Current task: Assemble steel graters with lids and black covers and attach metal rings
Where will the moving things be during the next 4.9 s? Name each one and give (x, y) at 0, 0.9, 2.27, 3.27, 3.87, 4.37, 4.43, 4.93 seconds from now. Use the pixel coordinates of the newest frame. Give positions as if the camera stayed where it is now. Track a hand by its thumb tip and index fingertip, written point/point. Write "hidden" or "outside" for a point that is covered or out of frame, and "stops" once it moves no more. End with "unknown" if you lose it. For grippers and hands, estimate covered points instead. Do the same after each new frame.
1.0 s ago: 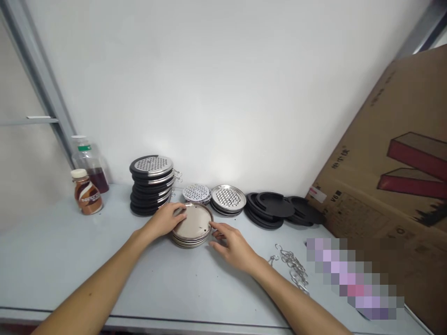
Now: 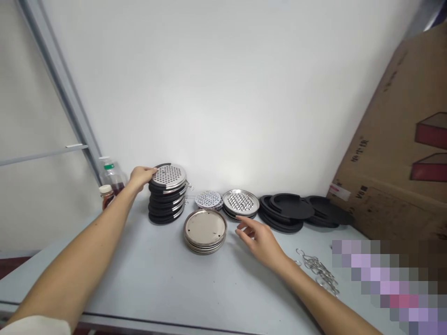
black plastic cover: (166, 180) (253, 266) (249, 287) stops
round steel grater plate: (169, 174) (255, 257) (269, 225) (253, 223) (272, 209) (249, 224) (249, 225) (245, 204)
plain steel lid: hidden hidden (258, 225) (233, 206) (202, 221) (205, 225) stops
small spiked metal disc: hidden hidden hidden (251, 221) (268, 206) (245, 225) (244, 226) (211, 189)
left hand: (158, 170)/(156, 171) (232, 251)/(227, 240) (269, 247)/(255, 206) (222, 197)/(230, 193) (192, 207)/(196, 201) (253, 240)/(249, 214) (255, 245)/(250, 219) (203, 178)/(205, 183)
right hand: (238, 230)/(235, 219) (259, 235)/(253, 232) unknown

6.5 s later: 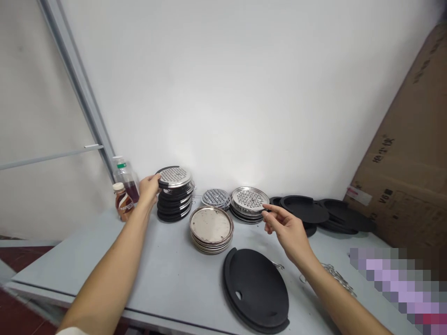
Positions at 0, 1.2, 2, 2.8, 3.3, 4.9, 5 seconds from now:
black plastic cover: hidden (262, 261) (270, 282) stops
round steel grater plate: hidden (314, 198) (300, 220) (283, 223) (271, 215) (256, 216) (259, 207)
gold lid with red and yellow printed back: hidden hidden (292, 219) (273, 224) (224, 198) (212, 225) (212, 225)
small spiked metal disc: hidden hidden hidden hidden (268, 211) (227, 197) (219, 189)
right hand: (264, 210)/(263, 205) (320, 194)/(320, 192) (296, 203)/(270, 199) (292, 209)/(267, 203) (300, 198)/(273, 195) (275, 202)/(274, 214) (276, 198)/(275, 208)

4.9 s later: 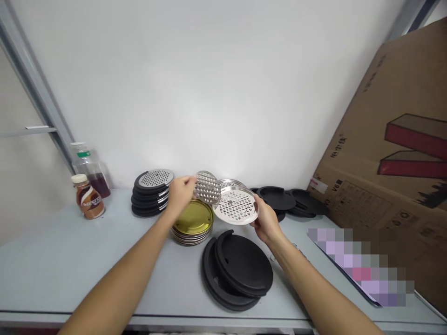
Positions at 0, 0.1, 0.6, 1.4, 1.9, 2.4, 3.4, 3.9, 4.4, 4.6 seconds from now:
round steel grater plate: (235, 207) (238, 198) (230, 190) stops
small spiked metal disc: (207, 188) (199, 181) (193, 187) (196, 187) stops
black plastic cover: (152, 183) (152, 183) (152, 183) (154, 186) (186, 178) (230, 208) hidden hidden hidden hidden
round steel grater plate: (156, 178) (156, 178) (156, 178) (159, 181) (191, 173) (260, 198) (267, 229) (260, 227) (252, 220) (250, 217)
gray metal lid: hidden hidden hidden hidden hidden hidden (256, 227) (248, 227) (243, 220) (242, 217)
left hand: (197, 177)/(197, 189) (189, 172)/(190, 182) (190, 190)/(185, 194) (141, 182)/(137, 181) (165, 168)/(164, 162) (213, 194)/(217, 191) (263, 252)/(252, 206) (259, 248)/(240, 201) (254, 241)/(241, 201) (251, 237)/(242, 201)
right hand: (253, 193)/(251, 204) (253, 189)/(252, 198) (237, 199)/(240, 207) (242, 201)/(243, 210) (249, 199)/(246, 193) (272, 194)/(269, 191) unknown

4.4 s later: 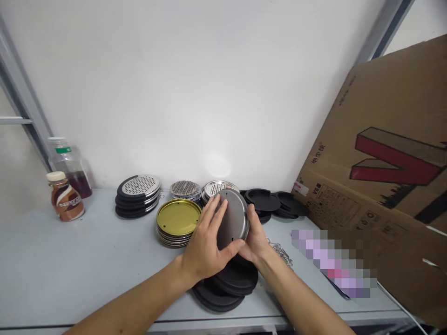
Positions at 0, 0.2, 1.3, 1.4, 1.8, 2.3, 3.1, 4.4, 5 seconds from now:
round steel grater plate: (239, 221) (237, 218) (234, 214) (236, 212) (231, 217) (226, 217) (242, 200) (224, 189) (223, 190)
gray metal lid: (230, 220) (229, 217) (226, 213) (226, 212) (223, 219) (223, 216) (195, 203) (187, 219) (181, 218)
small spiked metal disc: hidden hidden hidden hidden hidden hidden (196, 202) (189, 216) (186, 215)
left hand: (239, 240)/(229, 201) (237, 237)/(229, 202) (232, 229)/(230, 201) (231, 231)/(231, 201) (220, 218)/(223, 195) (222, 224)/(220, 191) (182, 185)/(193, 185) (190, 211)/(188, 198) (188, 227)/(190, 208)
right hand: (248, 203)/(226, 203) (246, 206)/(229, 201) (247, 200)/(232, 194) (246, 203)/(237, 188) (226, 240)/(233, 186) (219, 256)/(228, 190) (265, 186)/(244, 186) (243, 193)/(242, 189) (239, 197)/(238, 195)

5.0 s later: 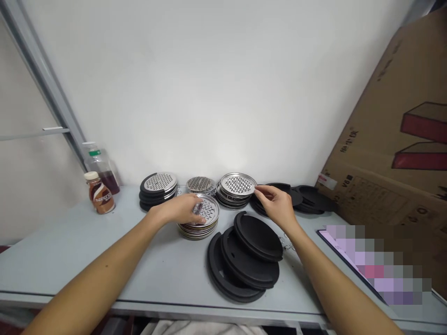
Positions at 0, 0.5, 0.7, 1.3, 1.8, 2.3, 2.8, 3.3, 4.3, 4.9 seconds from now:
small spiked metal disc: (203, 209) (201, 201) (203, 207) (206, 205) (205, 180) (201, 182) stops
black plastic cover: (157, 186) (157, 186) (157, 186) (157, 186) (157, 186) (157, 186) (159, 186) (147, 168) (246, 203) (257, 239)
round steel grater plate: (161, 181) (161, 181) (161, 181) (161, 181) (161, 181) (161, 182) (162, 182) (152, 164) (283, 173) (267, 191)
left hand: (205, 221)/(206, 203) (207, 192)/(208, 175) (217, 188)/(214, 177) (211, 220)/(212, 203) (209, 192)/(208, 177) (148, 178)/(144, 175) (147, 182)/(145, 183) (137, 164)/(131, 155) (240, 203)/(228, 197) (265, 218)/(254, 176)
right hand: (256, 191)/(254, 189) (257, 191)/(254, 189) (257, 191)/(255, 189) (253, 194)/(250, 192) (253, 194)/(249, 193) (248, 199)/(247, 196) (246, 200)/(243, 199) (254, 189)/(252, 185) (296, 172)/(298, 167) (270, 180)/(261, 180)

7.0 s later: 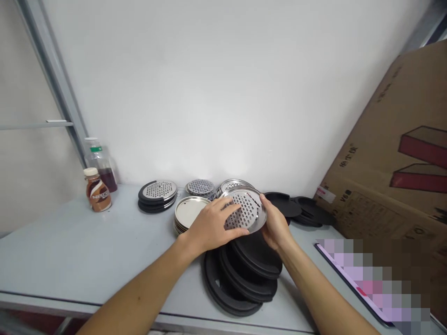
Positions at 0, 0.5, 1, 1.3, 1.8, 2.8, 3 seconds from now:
round steel grater plate: (245, 210) (245, 191) (238, 191) stops
small spiked metal disc: (240, 209) (200, 180) (198, 185) stops
black plastic cover: (156, 195) (156, 195) (156, 195) (157, 195) (152, 179) (260, 244) (264, 254)
round steel grater with lid: (160, 190) (160, 190) (160, 190) (161, 191) (157, 174) (299, 190) (275, 196)
left hand: (248, 231)/(245, 208) (189, 174)/(191, 179) (161, 180)/(154, 175) (150, 189)/(142, 195) (142, 179)/(145, 176) (247, 230)/(242, 209) (243, 227)/(247, 216)
right hand: (259, 195)/(252, 197) (262, 191)/(262, 196) (248, 199)/(250, 205) (254, 199)/(256, 208) (256, 196)/(254, 203) (294, 187)/(296, 190) (275, 190)/(275, 192)

